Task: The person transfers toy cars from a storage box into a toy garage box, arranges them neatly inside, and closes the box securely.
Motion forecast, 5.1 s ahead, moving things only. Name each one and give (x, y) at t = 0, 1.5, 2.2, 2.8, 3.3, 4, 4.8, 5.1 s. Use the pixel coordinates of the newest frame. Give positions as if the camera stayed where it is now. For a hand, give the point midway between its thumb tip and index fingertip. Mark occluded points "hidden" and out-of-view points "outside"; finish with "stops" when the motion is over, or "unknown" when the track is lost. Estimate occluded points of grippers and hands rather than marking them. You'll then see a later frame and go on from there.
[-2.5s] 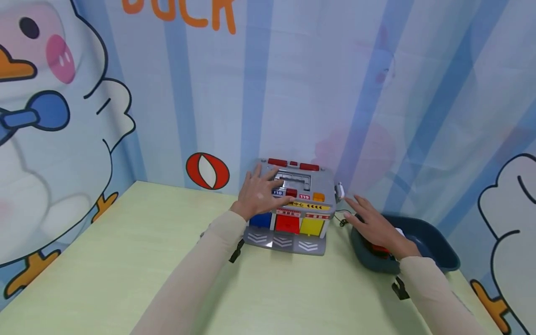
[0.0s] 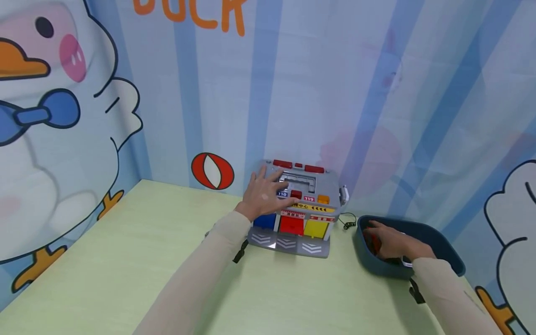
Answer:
red toy fire truck: (376, 244) (373, 242) (375, 242) (382, 242) (384, 240) (378, 240) (367, 247) (359, 250)
right hand: (362, 239) (360, 240) (359, 242) (363, 240) (365, 238) (358, 240) (349, 249) (343, 251)

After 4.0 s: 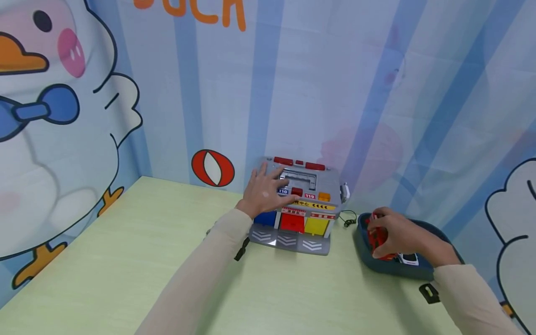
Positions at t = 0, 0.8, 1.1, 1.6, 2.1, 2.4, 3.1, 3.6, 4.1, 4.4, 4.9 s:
red toy fire truck: (379, 238) (368, 244) (360, 248) (349, 251) (341, 253) (337, 254) (328, 258) (316, 258) (308, 260) (303, 260) (297, 258)
right hand: (359, 238) (350, 247) (344, 249) (334, 252) (328, 256) (324, 256) (314, 259) (304, 258) (296, 260) (292, 261) (287, 258)

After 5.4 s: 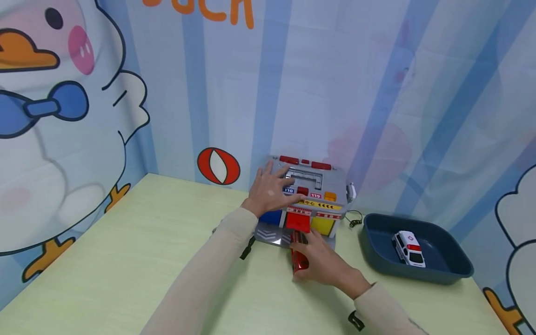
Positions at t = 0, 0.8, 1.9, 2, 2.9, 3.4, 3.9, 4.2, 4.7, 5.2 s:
red toy fire truck: (299, 256) (293, 252) (292, 248) (291, 248) (291, 241) (291, 239) (290, 237) stops
right hand: (287, 254) (281, 249) (285, 243) (285, 242) (290, 236) (291, 239) (290, 242) (290, 243) (291, 247) (293, 244)

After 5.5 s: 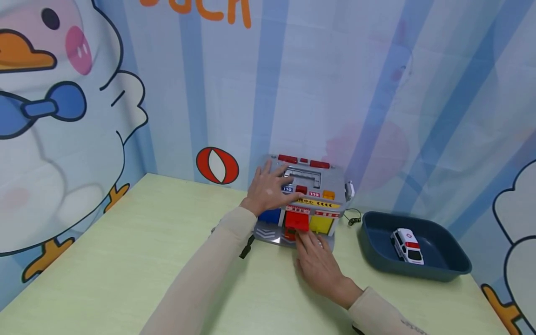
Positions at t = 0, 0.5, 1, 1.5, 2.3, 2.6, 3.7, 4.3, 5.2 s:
right hand: (292, 242) (287, 245) (285, 243) (286, 237) (285, 236) (285, 236) (301, 231) (289, 237) (282, 242)

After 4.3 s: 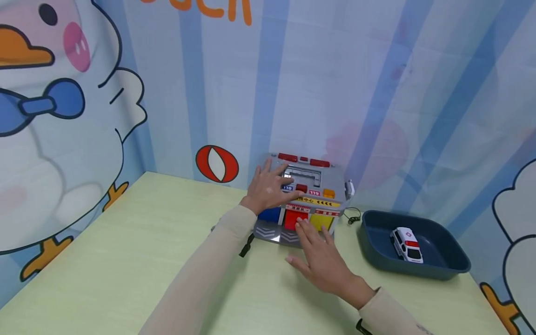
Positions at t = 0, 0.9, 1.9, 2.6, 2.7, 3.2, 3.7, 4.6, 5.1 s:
right hand: (289, 235) (282, 241) (280, 237) (280, 237) (280, 236) (290, 233) (309, 234) (325, 188) (324, 180)

